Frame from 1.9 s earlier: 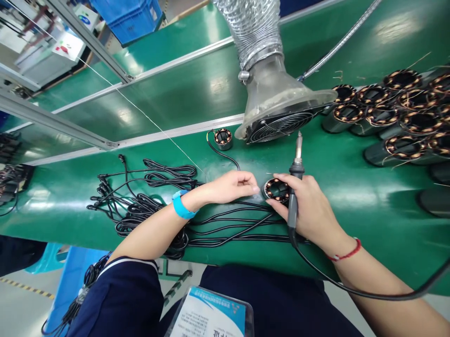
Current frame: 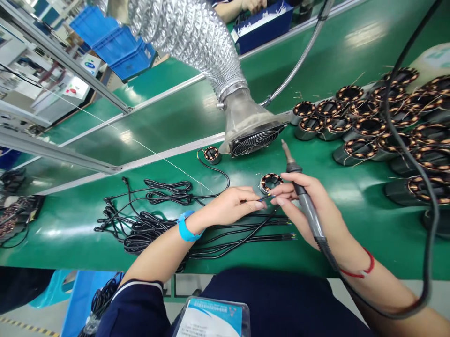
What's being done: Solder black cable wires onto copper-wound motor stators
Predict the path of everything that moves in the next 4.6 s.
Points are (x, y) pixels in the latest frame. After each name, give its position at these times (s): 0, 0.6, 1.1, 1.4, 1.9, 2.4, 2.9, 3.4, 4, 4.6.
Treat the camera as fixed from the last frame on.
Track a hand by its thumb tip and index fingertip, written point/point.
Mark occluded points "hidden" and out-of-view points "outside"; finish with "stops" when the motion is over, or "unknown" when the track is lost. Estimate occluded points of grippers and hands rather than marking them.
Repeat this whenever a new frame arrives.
soldering iron: (302, 194) (287, 188) (287, 190) (287, 188) (307, 200) (303, 206) (301, 205) (302, 203) (294, 190) (283, 184)
black power cable: (243, 206) (237, 211) (243, 212) (248, 232) stops
thin solder wire: (176, 168) (169, 174) (170, 172) (171, 181) (177, 169) (183, 173) (184, 173) (185, 173) (181, 172) (187, 165)
left hand: (266, 204)/(264, 214) (254, 192)/(249, 190) (264, 200)/(256, 200) (256, 190)/(251, 194) (252, 176)/(249, 181) (253, 175)/(250, 180) (253, 175)/(250, 180) (252, 175)/(250, 180) (250, 178)/(249, 180) (257, 185)/(255, 191)
right hand: (278, 198)/(279, 177) (263, 195)/(271, 177) (263, 200)/(269, 182) (266, 193)/(269, 172) (295, 201)/(289, 185) (297, 204)/(286, 191) (296, 204)/(284, 191) (299, 205)/(289, 189) (272, 191)/(276, 170) (260, 186)/(267, 165)

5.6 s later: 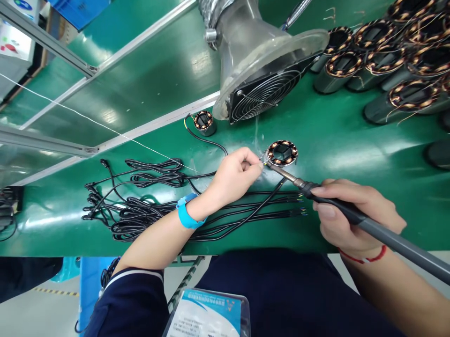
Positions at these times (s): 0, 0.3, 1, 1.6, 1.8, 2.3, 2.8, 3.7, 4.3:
soldering iron: (341, 208) (339, 207) (309, 165) (294, 163) (299, 163) (297, 169) (299, 158) (343, 220) (340, 190)
thin solder wire: (172, 159) (174, 161) (173, 160) (169, 158) (171, 152) (177, 144) (173, 155) (180, 157) (180, 156)
right hand: (316, 201)/(312, 187) (314, 200)/(313, 185) (278, 172)/(283, 138) (272, 168)/(275, 142) (273, 168)/(280, 140) (273, 169)/(274, 141) (274, 166)/(278, 135) (314, 209)/(314, 199) (306, 182)/(322, 149)

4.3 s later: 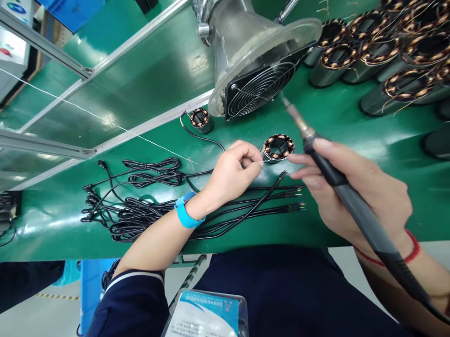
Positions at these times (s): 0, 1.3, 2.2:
soldering iron: (336, 180) (291, 161) (292, 157)
copper-wound motor stator: (278, 149) (271, 163) (272, 164)
black power cable: (253, 209) (253, 209) (232, 180)
thin solder wire: (176, 154) (162, 167) (165, 159)
right hand: (303, 175)/(316, 139) (265, 171)/(265, 145) (267, 164)/(268, 144)

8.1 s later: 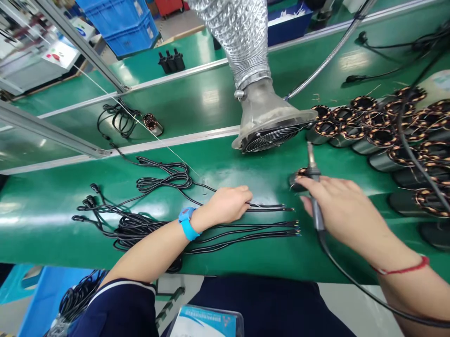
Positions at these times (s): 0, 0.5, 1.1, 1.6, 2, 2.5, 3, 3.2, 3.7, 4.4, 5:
soldering iron: (315, 192) (297, 195) (290, 196) (297, 194) (298, 192) (302, 192) (340, 200) (337, 201) (316, 199) (307, 197) (334, 201)
copper-wound motor stator: (300, 181) (274, 195) (276, 194) (281, 193) (282, 192) (285, 188) stops
thin solder wire: (179, 157) (172, 160) (184, 162) (186, 161) (188, 161) (187, 160) (190, 162) (190, 162) (185, 169) (184, 163) (195, 160)
left hand: (247, 205)/(246, 204) (252, 170)/(250, 185) (269, 186)/(266, 191) (266, 193)/(264, 201) (272, 198)/(264, 201) (269, 202)/(268, 201) (257, 199)/(253, 200) (257, 196)/(250, 196) (257, 187)/(257, 177) (281, 205)/(270, 214) (269, 179)/(266, 182)
right hand: (304, 195)/(298, 182) (282, 200)/(277, 181) (274, 204)/(272, 182) (274, 200)/(278, 178) (274, 199)/(280, 176) (280, 198)/(282, 174) (310, 194)/(318, 172) (298, 197)/(315, 174) (282, 196)/(294, 173) (274, 203)/(287, 178) (312, 198)/(321, 178)

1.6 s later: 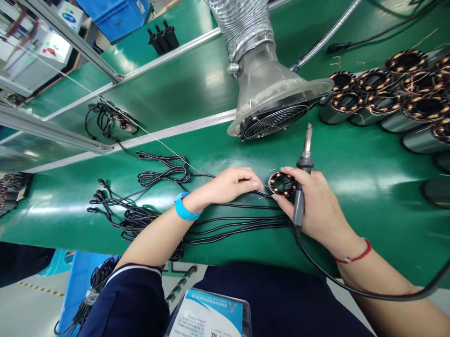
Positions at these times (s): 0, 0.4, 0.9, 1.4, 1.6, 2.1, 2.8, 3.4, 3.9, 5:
soldering iron: (302, 185) (303, 183) (307, 183) (352, 195) (347, 197) (321, 194) (307, 194) (345, 196) (344, 208) (336, 206)
copper-wound motor stator: (283, 185) (283, 184) (288, 179) stops
thin solder wire: (176, 154) (178, 155) (179, 153) (180, 156) (179, 156) (172, 164) (169, 158) (186, 153) (194, 157) (197, 158)
left hand: (265, 186)/(263, 193) (272, 191)/(263, 194) (269, 195)/(269, 194) (254, 192)/(250, 193) (254, 190)/(247, 189) (252, 181)/(253, 168) (276, 203)/(265, 210) (269, 169)/(266, 173) stops
right hand: (275, 193)/(279, 168) (275, 192)/(282, 165) (282, 190)/(285, 163) (315, 187)/(326, 162) (299, 192)/(321, 164) (280, 191)/(296, 163) (269, 199)/(283, 171) (317, 192)/(330, 168) (321, 205)/(322, 189) (319, 202)/(317, 183)

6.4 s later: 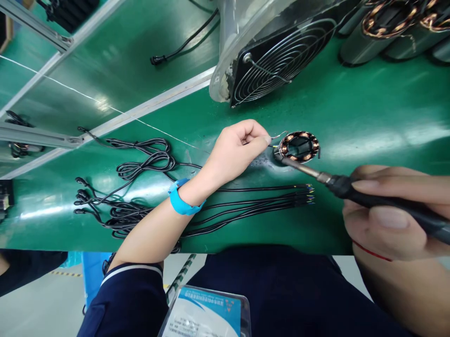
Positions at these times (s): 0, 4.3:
soldering iron: (376, 197) (372, 183)
right hand: (368, 203)/(345, 177) (332, 186)/(338, 164)

